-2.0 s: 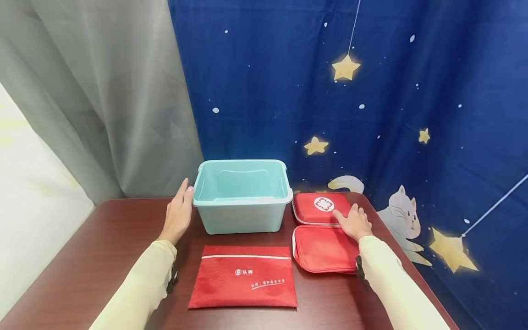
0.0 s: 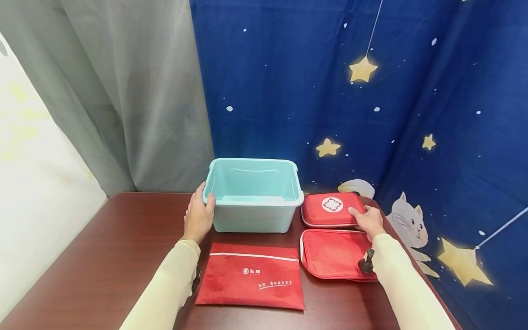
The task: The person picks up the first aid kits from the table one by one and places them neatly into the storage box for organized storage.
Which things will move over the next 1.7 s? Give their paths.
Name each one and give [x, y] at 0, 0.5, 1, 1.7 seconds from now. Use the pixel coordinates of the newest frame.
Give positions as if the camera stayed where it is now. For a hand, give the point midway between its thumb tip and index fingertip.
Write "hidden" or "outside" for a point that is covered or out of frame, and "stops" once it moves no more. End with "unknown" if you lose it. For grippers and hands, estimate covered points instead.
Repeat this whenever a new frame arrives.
red hard first aid case with white emblem: [332, 209] [341, 209] [344, 197] [342, 179]
right hand: [353, 209] [365, 209] [371, 197] [372, 180]

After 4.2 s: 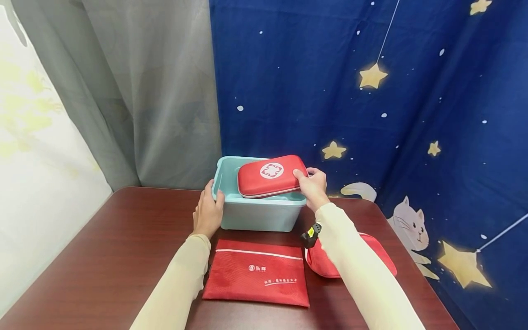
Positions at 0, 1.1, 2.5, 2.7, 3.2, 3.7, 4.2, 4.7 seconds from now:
red hard first aid case with white emblem: [272, 176] [270, 192] [260, 196] stops
right hand: [297, 170] [288, 174] [344, 198] [346, 202] [359, 213] [367, 220] [368, 225] [366, 231]

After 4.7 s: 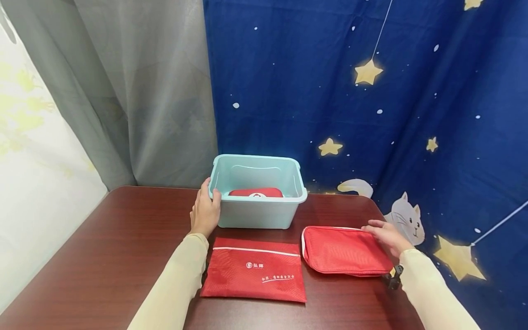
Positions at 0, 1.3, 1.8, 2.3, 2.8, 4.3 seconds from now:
plain red zippered bag with white trim: [346, 250] [347, 251] [344, 252] [342, 250] [343, 248] [351, 223]
right hand: [362, 227] [358, 236] [361, 241] [364, 238] [366, 231] [385, 209]

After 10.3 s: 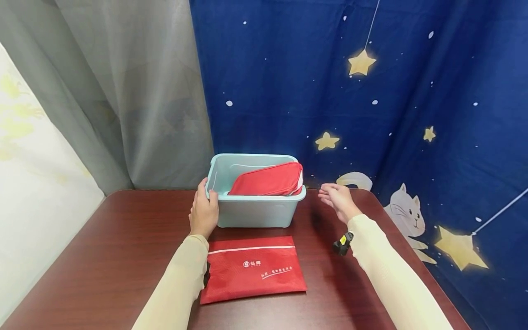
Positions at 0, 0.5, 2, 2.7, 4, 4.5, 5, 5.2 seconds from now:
flat red zip pouch with white lettering: [253, 269] [253, 269] [253, 269] [251, 269] [251, 268] [255, 265] [277, 247] [288, 241]
right hand: [318, 187] [314, 197] [285, 234] [274, 245] [276, 249] [279, 245] [294, 221] [301, 212]

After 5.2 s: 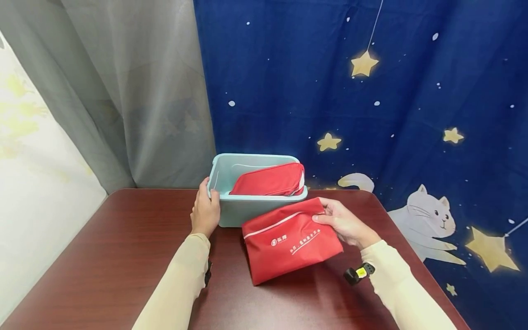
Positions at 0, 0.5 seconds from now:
flat red zip pouch with white lettering: [290, 240] [303, 218]
right hand: [303, 212] [316, 189]

